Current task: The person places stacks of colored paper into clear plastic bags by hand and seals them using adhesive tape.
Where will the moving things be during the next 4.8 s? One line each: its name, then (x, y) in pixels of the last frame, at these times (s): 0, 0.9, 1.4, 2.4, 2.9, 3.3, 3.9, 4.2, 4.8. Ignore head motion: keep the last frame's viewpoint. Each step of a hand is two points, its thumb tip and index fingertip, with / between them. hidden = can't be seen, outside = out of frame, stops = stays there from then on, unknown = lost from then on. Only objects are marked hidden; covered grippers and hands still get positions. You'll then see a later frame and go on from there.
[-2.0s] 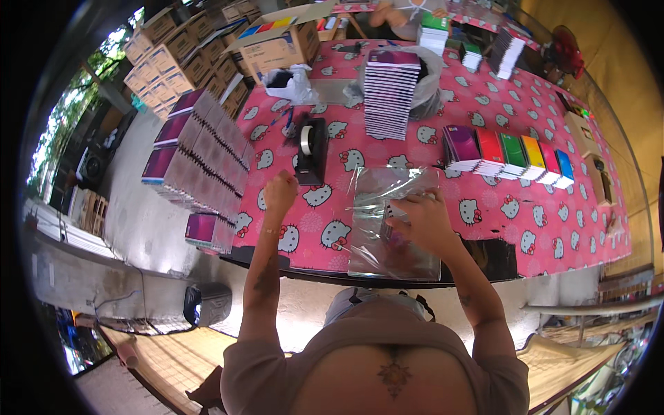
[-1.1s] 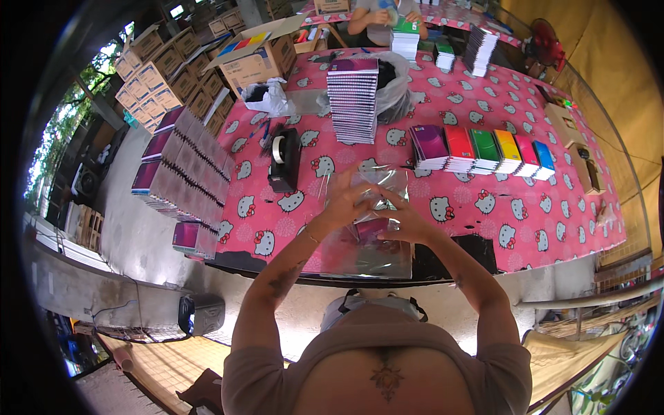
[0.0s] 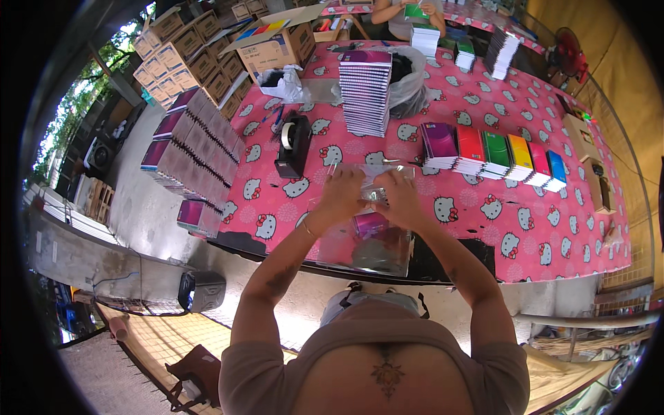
plastic-wrapped notebook bundle with purple cover: (370, 211) (371, 207) (369, 207) (377, 219) (354, 224) (343, 226) (357, 221) (371, 225) (372, 221)
left hand: (366, 204)/(365, 185) (277, 174)/(277, 172) (369, 193)/(362, 184) (355, 225)/(343, 196) (277, 161)/(275, 160) (280, 174)/(279, 174) (354, 201)/(360, 196) (382, 205)/(386, 201) (369, 206)/(376, 191)
right hand: (377, 201)/(378, 179) (383, 201)/(390, 185) (376, 199)/(386, 180) (381, 227)/(393, 199) (358, 224)/(361, 203) (354, 225)/(360, 208) (363, 227)/(371, 202) (378, 246)/(376, 223) (384, 203)/(384, 190)

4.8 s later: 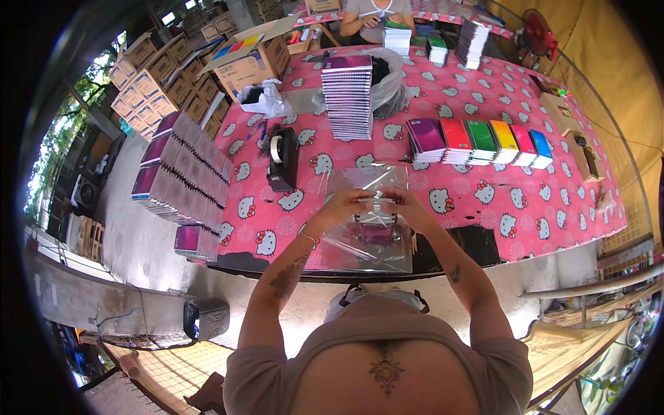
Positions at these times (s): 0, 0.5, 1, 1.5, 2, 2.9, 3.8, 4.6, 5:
plastic-wrapped notebook bundle with purple cover: (377, 221) (377, 230) (376, 220) (382, 222) (381, 224) (315, 219) (191, 233) stops
left hand: (370, 208)/(373, 193) (372, 229)/(377, 212) (375, 210)/(370, 192) (278, 168)/(279, 170) (324, 179)/(319, 177) (304, 242)/(289, 221) (350, 172)/(334, 155) (519, 205)/(530, 195) (468, 156)/(469, 136)
right hand: (383, 203)/(381, 191) (388, 225)/(383, 214) (384, 213)/(388, 195) (387, 212)/(390, 197) (385, 213)/(389, 197) (399, 244)/(399, 232) (470, 197)/(476, 183) (533, 208)/(531, 202) (505, 157)/(503, 147)

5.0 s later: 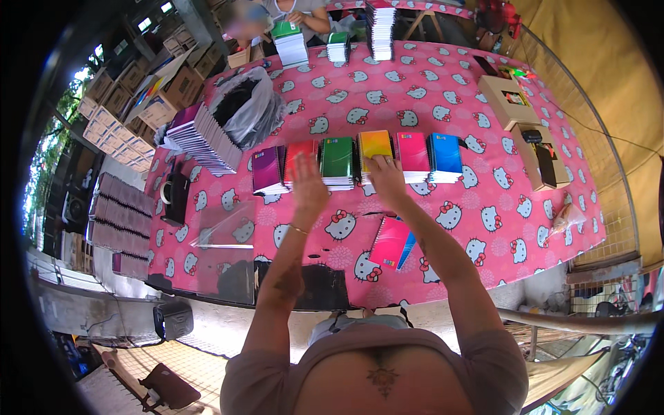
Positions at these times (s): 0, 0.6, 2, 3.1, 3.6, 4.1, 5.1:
stack of assorted colored spiral notebooks: (392, 244) (387, 242) (386, 244) (376, 247) (375, 242) (324, 274) (314, 284)
left hand: (316, 185)/(313, 162) (372, 274)/(384, 260) (407, 172)/(411, 159) (315, 204)/(318, 194) (361, 248)/(355, 232) (316, 292)/(307, 265) (322, 305)/(313, 267)
right hand: (370, 177)/(366, 165) (412, 204)/(407, 195) (440, 171)/(438, 155) (401, 234)/(406, 223) (374, 241)/(378, 236) (339, 264)/(348, 242) (307, 290)/(316, 260)

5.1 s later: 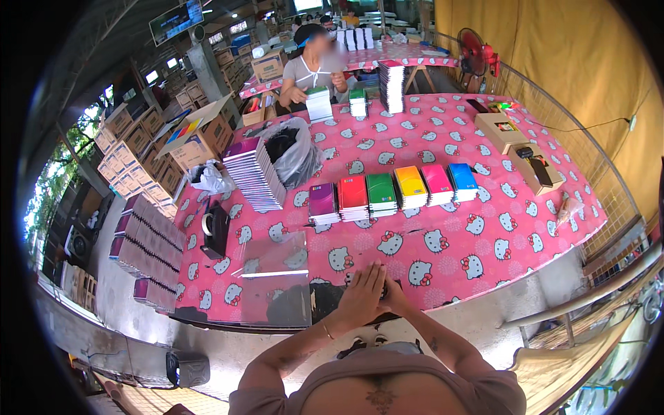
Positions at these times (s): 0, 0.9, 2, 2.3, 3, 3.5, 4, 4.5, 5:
stack of assorted colored spiral notebooks: (378, 290) (377, 287) (376, 284) (367, 288) (285, 296) (278, 274) stops
left hand: (390, 306)/(383, 267) (393, 305)/(381, 266) (384, 301)/(372, 268) (394, 306)/(380, 264) (285, 294)/(267, 288) (271, 265)/(267, 275) (259, 264)/(265, 275) (265, 313)/(262, 310) (252, 281)/(251, 281)
right hand: (368, 301)/(375, 273) (366, 302)/(373, 268) (370, 299)/(374, 276) (371, 297)/(375, 270) (313, 302)/(314, 271) (307, 291)/(305, 264) (300, 268)/(304, 267) (301, 314)/(303, 308) (298, 277)/(298, 268)

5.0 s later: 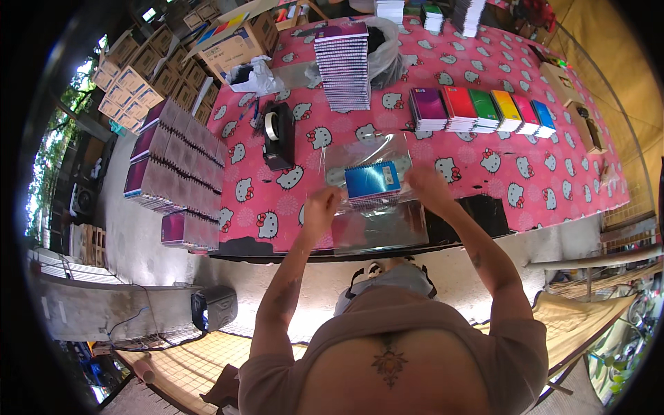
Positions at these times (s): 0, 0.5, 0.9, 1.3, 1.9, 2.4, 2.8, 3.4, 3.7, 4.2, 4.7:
left hand: (340, 196)/(337, 196) (347, 145)/(344, 147) (357, 151)/(355, 150) (360, 148)/(358, 146) (357, 149)/(358, 147) (357, 150)/(355, 147) (365, 184)/(366, 179) (366, 183)/(368, 176) (367, 195)/(365, 181) (267, 156)/(267, 157) (266, 183)/(268, 184)
right hand: (402, 189)/(402, 178) (363, 220)/(362, 196) (367, 218)/(362, 198) (368, 217)/(362, 197) (367, 216)/(360, 196) (367, 217)/(361, 197) (366, 216)/(361, 197) (373, 208)/(372, 181) (383, 201)/(378, 181) (383, 206)/(377, 185) (381, 209)/(377, 189)

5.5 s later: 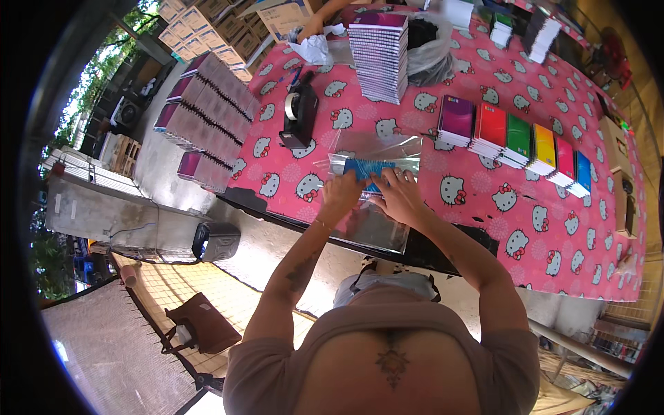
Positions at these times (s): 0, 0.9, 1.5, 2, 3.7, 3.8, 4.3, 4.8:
clear plastic wrapping sheet: (369, 177) (364, 168) (365, 172) (371, 167) (369, 159) (378, 160) (374, 163) (374, 167)
left hand: (367, 184)/(351, 184) (287, 126)/(285, 125) (307, 150)/(306, 143) (353, 161)/(357, 154) (361, 136)/(360, 134) (370, 140)/(370, 137) (364, 143)/(360, 122) (365, 158)/(372, 149)
right hand: (373, 198)/(375, 176) (379, 179)/(380, 162) (360, 186)/(363, 162) (391, 182)/(404, 157) (373, 140)/(377, 125) (380, 143)/(383, 130) (370, 149)/(373, 144) (375, 163)/(376, 138)

